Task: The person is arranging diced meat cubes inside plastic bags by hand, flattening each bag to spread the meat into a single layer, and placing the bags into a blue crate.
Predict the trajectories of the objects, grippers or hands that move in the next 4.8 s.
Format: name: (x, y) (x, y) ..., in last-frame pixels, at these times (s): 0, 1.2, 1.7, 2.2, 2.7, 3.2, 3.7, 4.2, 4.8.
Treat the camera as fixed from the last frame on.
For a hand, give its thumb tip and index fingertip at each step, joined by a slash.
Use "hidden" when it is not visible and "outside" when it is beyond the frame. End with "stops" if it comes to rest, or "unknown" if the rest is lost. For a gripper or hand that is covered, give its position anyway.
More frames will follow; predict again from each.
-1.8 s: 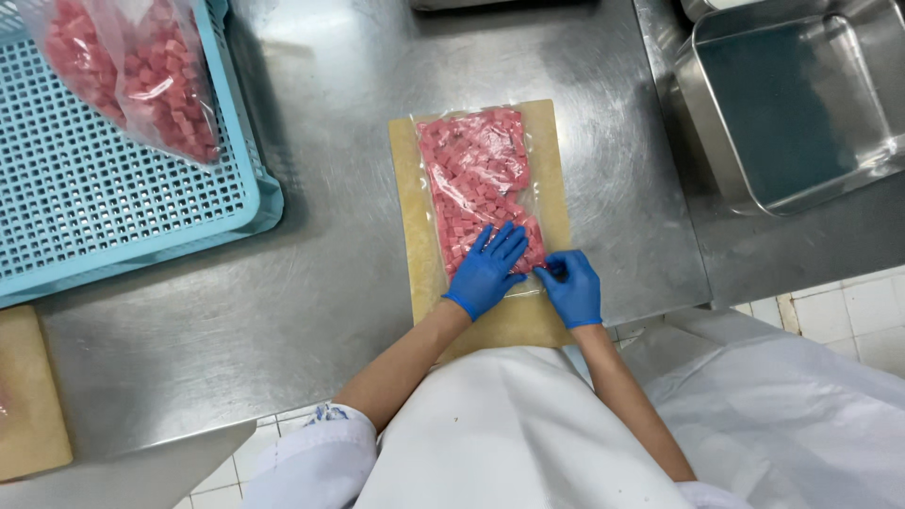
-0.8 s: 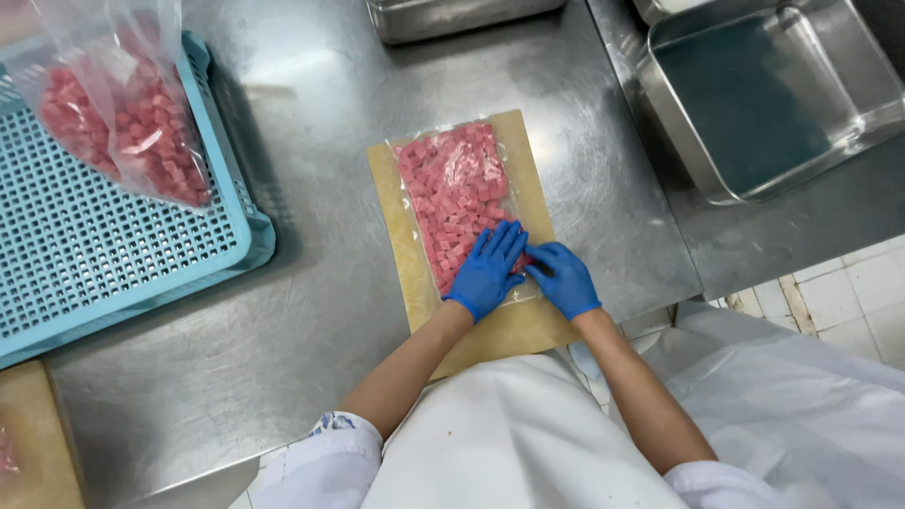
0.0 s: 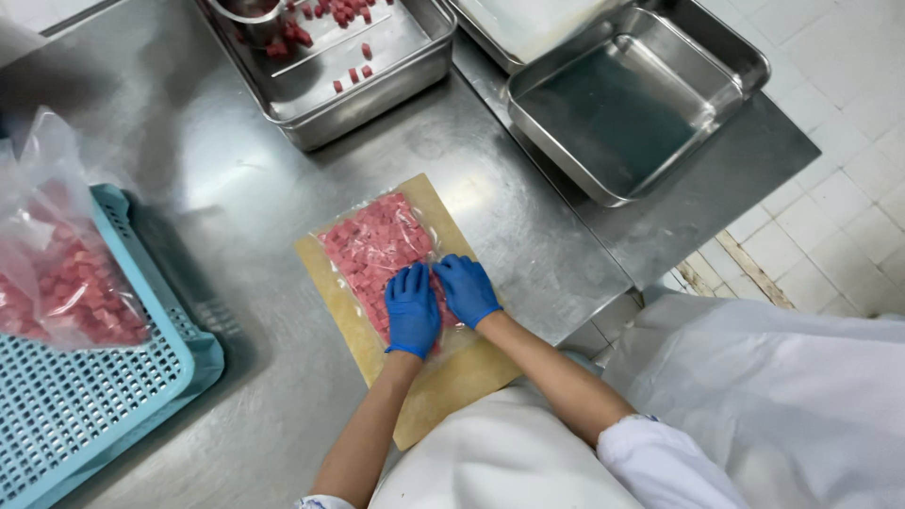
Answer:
left hand: (432, 296)/(429, 273) (433, 293)/(435, 271) (433, 293)/(432, 271) (432, 286)/(432, 263) (464, 318)/(455, 294) (459, 321)/(453, 292) (443, 316)/(421, 287) (419, 285)/(414, 259) (421, 282)/(423, 259)
right hand: (441, 280)/(432, 272) (446, 267)/(449, 267) (467, 293)/(462, 283) (474, 311)/(475, 297) (474, 305)/(474, 294) (477, 306)/(472, 299) (425, 269)/(439, 253) (433, 260)/(439, 252) (434, 265)/(442, 258)

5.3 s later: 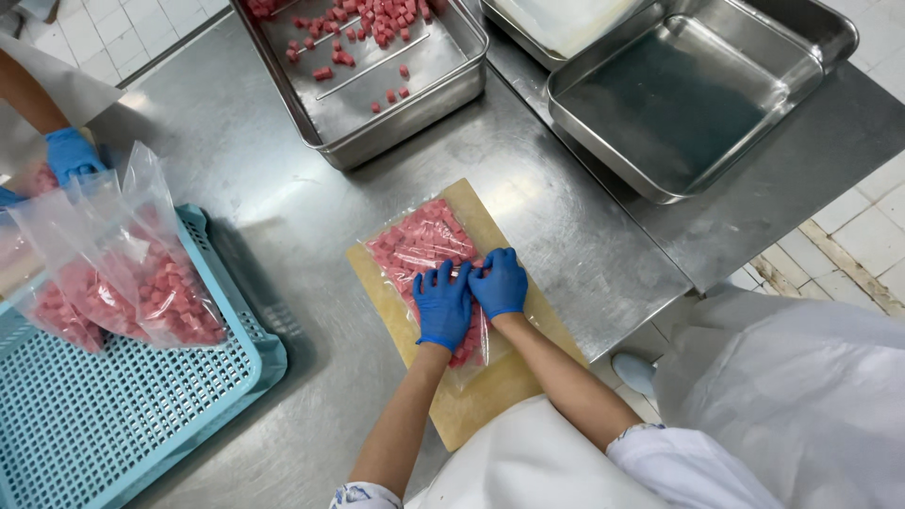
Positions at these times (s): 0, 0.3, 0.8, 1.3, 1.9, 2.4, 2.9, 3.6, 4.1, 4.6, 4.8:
left hand: (466, 292)/(467, 264) (466, 290)/(468, 264) (466, 284)/(471, 261) (464, 281)/(472, 258) (463, 289)/(464, 263) (506, 330)/(492, 294) (506, 324)/(494, 288) (478, 305)/(468, 276) (497, 324)/(476, 282) (494, 323)/(477, 283) (505, 325)/(486, 288)
right hand: (479, 270)/(487, 265) (478, 269)/(486, 264) (475, 268)/(485, 263) (477, 271)/(485, 261) (484, 264)/(489, 260) (517, 319)/(511, 296) (515, 314)/(516, 304) (513, 316)/(498, 290) (503, 312)/(494, 297) (501, 293)/(496, 286) (493, 287)/(491, 280)

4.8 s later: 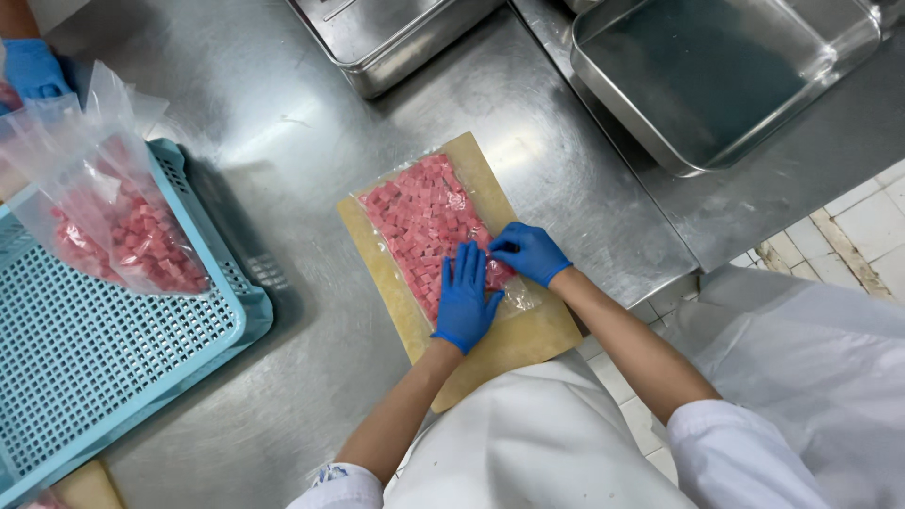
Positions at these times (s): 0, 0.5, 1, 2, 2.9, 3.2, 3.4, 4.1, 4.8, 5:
left hand: (502, 294)/(485, 255) (508, 313)/(505, 281) (469, 279)/(466, 252) (461, 264)/(459, 240) (501, 293)/(495, 263) (497, 294)/(491, 263) (496, 296)/(490, 259) (501, 285)/(507, 254) (479, 318)/(460, 274) (457, 320)/(452, 283)
right hand: (492, 254)/(490, 246) (488, 252)/(489, 247) (493, 254)/(489, 252) (481, 251)/(478, 247) (504, 281)/(505, 264) (503, 278)/(509, 265) (502, 271)/(509, 261) (509, 273)/(507, 268) (478, 298)/(472, 291) (478, 306)/(471, 298)

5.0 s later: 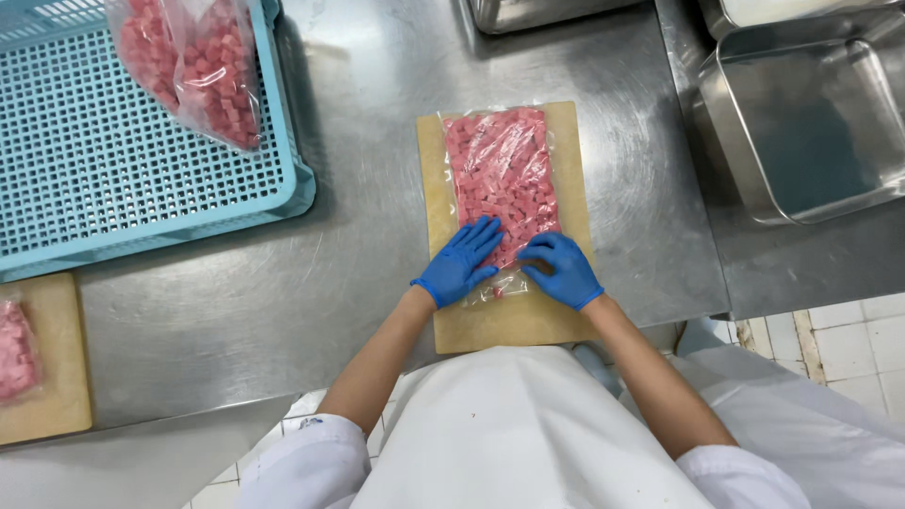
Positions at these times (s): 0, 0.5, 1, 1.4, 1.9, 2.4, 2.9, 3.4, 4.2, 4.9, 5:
left hand: (497, 272)/(506, 236) (502, 311)/(505, 251) (504, 302)/(506, 263) (496, 301)/(496, 291) (491, 300)/(490, 298) (489, 282)/(486, 272) (489, 279)/(481, 269) (501, 275)/(497, 236) (514, 272)/(522, 229) (520, 268)/(529, 229) (519, 264)/(533, 230)
right hand: (521, 267)/(520, 256) (518, 294)/(519, 292) (511, 301)/(512, 297) (503, 301)/(506, 298) (500, 292)/(505, 290) (504, 280)/(514, 280) (513, 280)/(526, 286) (508, 272)/(511, 262) (541, 264)/(552, 245) (539, 253)/(553, 248) (539, 251)/(553, 247)

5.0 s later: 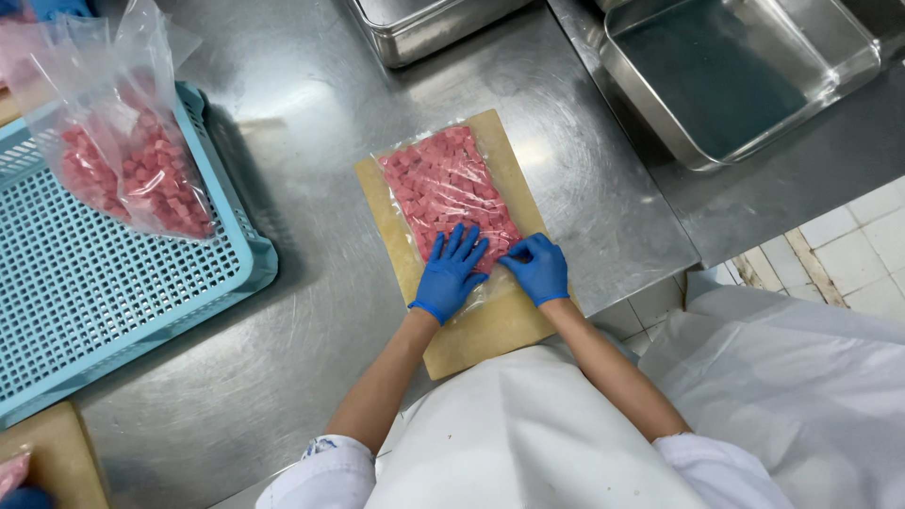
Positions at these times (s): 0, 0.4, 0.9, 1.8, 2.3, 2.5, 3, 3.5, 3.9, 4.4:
left hand: (486, 276)/(488, 240) (508, 273)/(509, 229) (485, 289)/(478, 241) (456, 292)/(439, 264) (454, 309)/(441, 318) (454, 309)/(440, 318) (453, 311)/(444, 320) (475, 293)/(458, 243) (432, 234)/(413, 207) (432, 238)/(415, 209)
right hand: (501, 259)/(512, 252) (518, 259)/(535, 251) (515, 256)/(517, 249) (454, 297)/(450, 277) (443, 294)/(443, 284) (453, 289)/(448, 280) (444, 293)/(444, 286) (478, 287)/(475, 269) (457, 236)/(448, 214) (435, 223)/(423, 197)

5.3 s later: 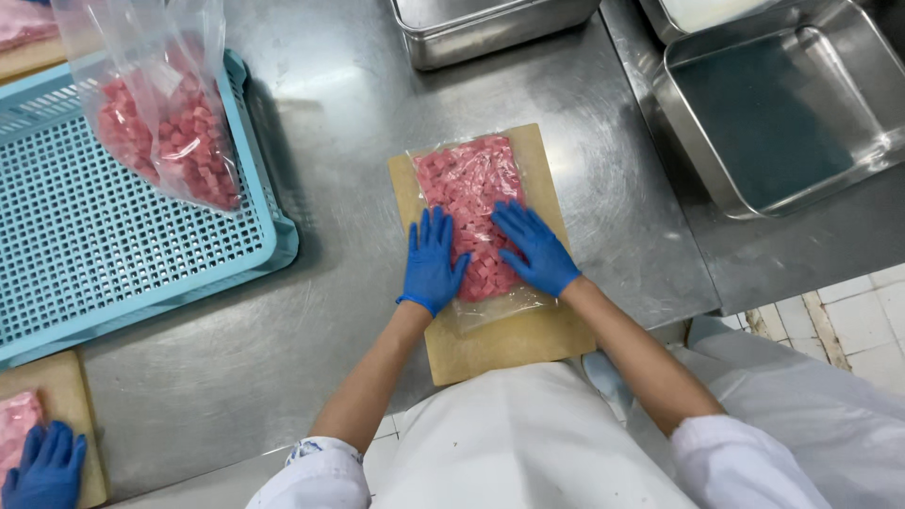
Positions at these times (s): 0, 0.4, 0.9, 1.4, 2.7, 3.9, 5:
left hand: (468, 256)/(451, 219) (506, 300)/(507, 250) (514, 302)/(519, 254) (531, 283)/(535, 246) (477, 308)/(470, 273) (471, 331)/(448, 318) (480, 301)/(485, 274)
right hand: (497, 252)/(488, 216) (513, 290)/(509, 251) (537, 294)/(535, 258) (525, 279)/(527, 268) (484, 303)/(481, 293) (461, 302)/(457, 294) (508, 293)/(506, 283)

